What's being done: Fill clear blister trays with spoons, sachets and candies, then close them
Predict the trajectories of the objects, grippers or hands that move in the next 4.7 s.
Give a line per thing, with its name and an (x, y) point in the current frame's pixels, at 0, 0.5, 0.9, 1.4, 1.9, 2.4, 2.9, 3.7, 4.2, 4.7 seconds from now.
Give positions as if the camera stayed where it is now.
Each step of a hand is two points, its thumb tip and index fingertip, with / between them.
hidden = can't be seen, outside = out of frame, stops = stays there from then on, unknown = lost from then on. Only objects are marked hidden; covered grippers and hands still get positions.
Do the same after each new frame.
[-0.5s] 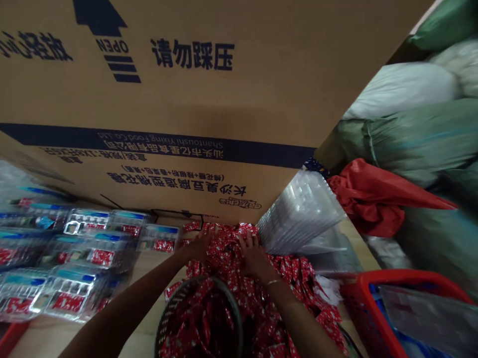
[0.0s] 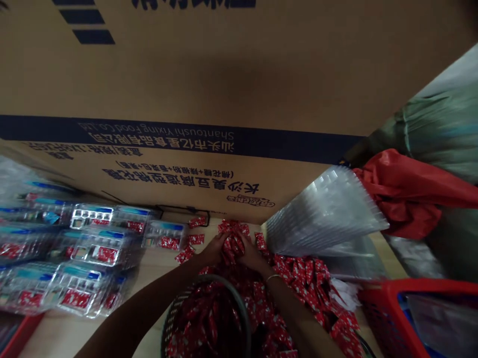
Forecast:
bunch of red sachets: (232, 246) (214, 311) (206, 337) (214, 324) (229, 258) (226, 260) (212, 313) (225, 235) (214, 237) (208, 282)
left hand: (228, 259)/(233, 233) (207, 320)/(220, 283) outside/(203, 313) outside/(212, 319) (219, 265)/(226, 240) (225, 266)/(226, 252) (208, 315)/(223, 296) (218, 249)/(212, 224) (213, 245)/(218, 224) (208, 282)/(215, 267)
right hand: (232, 260)/(234, 231) (220, 329)/(225, 284) outside/(205, 318) (224, 345)/(216, 310) (251, 276)/(239, 246) (244, 263)/(236, 254) (221, 327)/(214, 294) (232, 252)/(238, 228) (215, 249)/(210, 233) (216, 291)/(206, 279)

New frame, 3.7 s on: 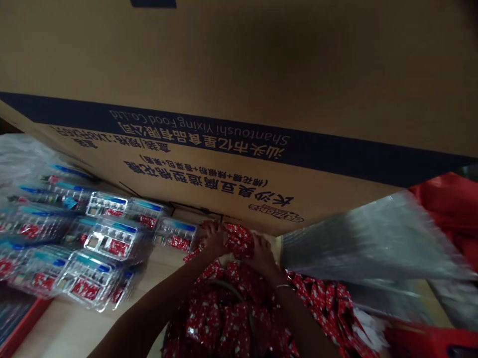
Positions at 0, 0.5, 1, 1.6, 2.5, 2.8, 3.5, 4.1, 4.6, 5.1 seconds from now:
bunch of red sachets: (238, 241) (227, 242) (222, 294) (213, 328) (226, 258) (237, 264) (208, 327) (215, 343) (215, 336) (223, 332)
left hand: (229, 254)/(225, 227) (225, 249)/(231, 228) (221, 293)/(229, 277) (211, 343)/(216, 305) (216, 273)/(222, 248) (222, 274)/(229, 247) (203, 310)/(210, 301) outside/(220, 314) outside/(221, 336) (212, 350)/(220, 314)
right hand: (243, 259)/(251, 234) (226, 254)/(222, 237) (228, 304)/(219, 289) outside/(213, 316) (229, 253)/(224, 239) (247, 259)/(246, 245) outside/(225, 316) outside/(232, 330) outside/(217, 331) (283, 335)/(303, 311)

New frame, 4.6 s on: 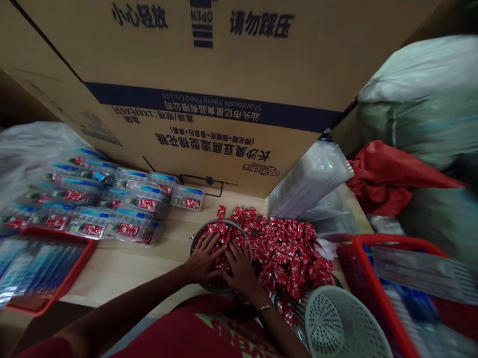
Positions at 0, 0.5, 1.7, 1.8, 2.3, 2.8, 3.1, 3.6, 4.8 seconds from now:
left hand: (222, 273)/(227, 246) (221, 259)/(225, 240) (215, 251)/(220, 232) (216, 249)/(221, 233) (213, 253)/(217, 237) (235, 266)/(242, 241) (233, 264)/(238, 240) (212, 242)/(214, 224) (218, 218)/(217, 212)
right hand: (224, 268)/(224, 248) (267, 249)/(281, 234) (213, 260)/(218, 234) (215, 259)/(220, 235) (227, 262)/(234, 237) (276, 229)/(297, 222) (296, 236)/(297, 226) (225, 267)/(220, 244) (218, 258)/(223, 233)

